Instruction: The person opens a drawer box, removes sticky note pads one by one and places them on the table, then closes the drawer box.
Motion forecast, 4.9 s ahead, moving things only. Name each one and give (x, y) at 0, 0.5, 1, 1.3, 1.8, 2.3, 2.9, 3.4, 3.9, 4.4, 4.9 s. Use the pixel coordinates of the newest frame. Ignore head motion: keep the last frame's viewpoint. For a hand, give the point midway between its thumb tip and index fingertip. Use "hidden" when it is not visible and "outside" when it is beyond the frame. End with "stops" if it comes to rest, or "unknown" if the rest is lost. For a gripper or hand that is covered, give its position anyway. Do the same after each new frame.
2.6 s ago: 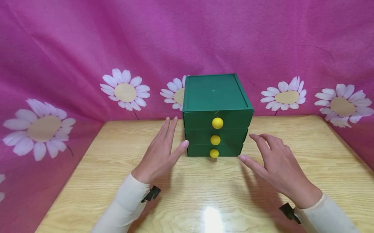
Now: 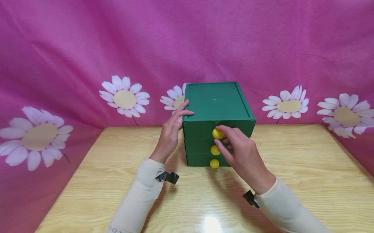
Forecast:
green plastic drawer with yellow knob: (219, 129) (218, 129) (219, 132) (219, 133) (220, 136) (221, 139) (221, 140) (221, 141) (221, 142) stops
right hand: (217, 137) (216, 137) (217, 139) (215, 141) (217, 145) (218, 149) (218, 151) (218, 153) (218, 156) (218, 159) (218, 163)

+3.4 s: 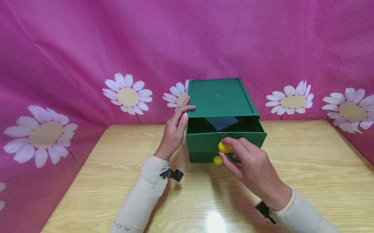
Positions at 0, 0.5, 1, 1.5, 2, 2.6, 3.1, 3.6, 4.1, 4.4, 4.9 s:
green plastic drawer with yellow knob: (225, 137) (225, 138) (225, 139) (225, 141) (226, 143) (227, 146) (227, 148) (226, 149) (227, 151) stops
right hand: (222, 149) (222, 152) (222, 155) (222, 159) (223, 163) (224, 168) (224, 171) (223, 175) (224, 180) (225, 182) (224, 187)

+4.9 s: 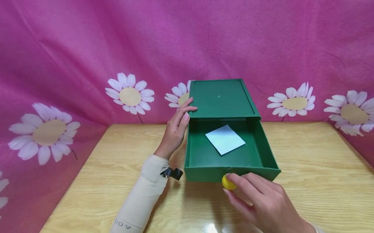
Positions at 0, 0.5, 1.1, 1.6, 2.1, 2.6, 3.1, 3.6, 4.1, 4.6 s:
right hand: (225, 187) (226, 189) (226, 191) (225, 194) (224, 195) (224, 196) (222, 198) (224, 194) (232, 185) (234, 166)

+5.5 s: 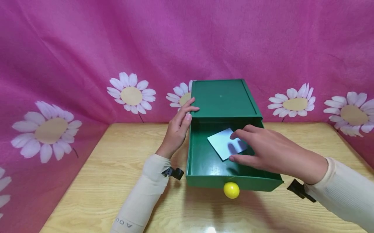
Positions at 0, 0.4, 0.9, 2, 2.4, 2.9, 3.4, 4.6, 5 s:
light blue sticky note pad: (227, 144) (227, 144) (226, 144) (225, 142) (225, 142) (226, 140) (227, 137) (243, 138) (253, 140)
right hand: (231, 150) (228, 144) (223, 146) (225, 148) (226, 147) (227, 143) (227, 139) (243, 142) (252, 146)

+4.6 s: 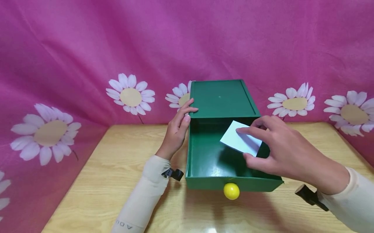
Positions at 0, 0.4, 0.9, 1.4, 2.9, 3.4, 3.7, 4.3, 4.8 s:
light blue sticky note pad: (242, 139) (252, 141) (266, 142) (280, 142) (303, 143) (310, 141) (313, 143) (315, 147) (315, 151)
right hand: (242, 143) (251, 146) (265, 147) (278, 147) (299, 145) (305, 143) (307, 144) (309, 146) (310, 150)

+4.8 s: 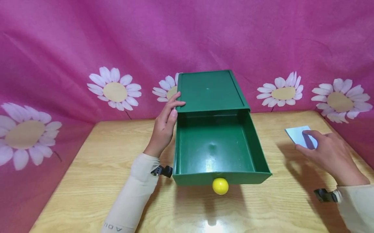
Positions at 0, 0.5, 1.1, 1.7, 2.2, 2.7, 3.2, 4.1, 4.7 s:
light blue sticky note pad: (303, 139) (300, 142) (300, 144) (298, 149) stops
right hand: (298, 139) (296, 141) (297, 143) (294, 148) (294, 151) (294, 152) (294, 152) (295, 150) (295, 144)

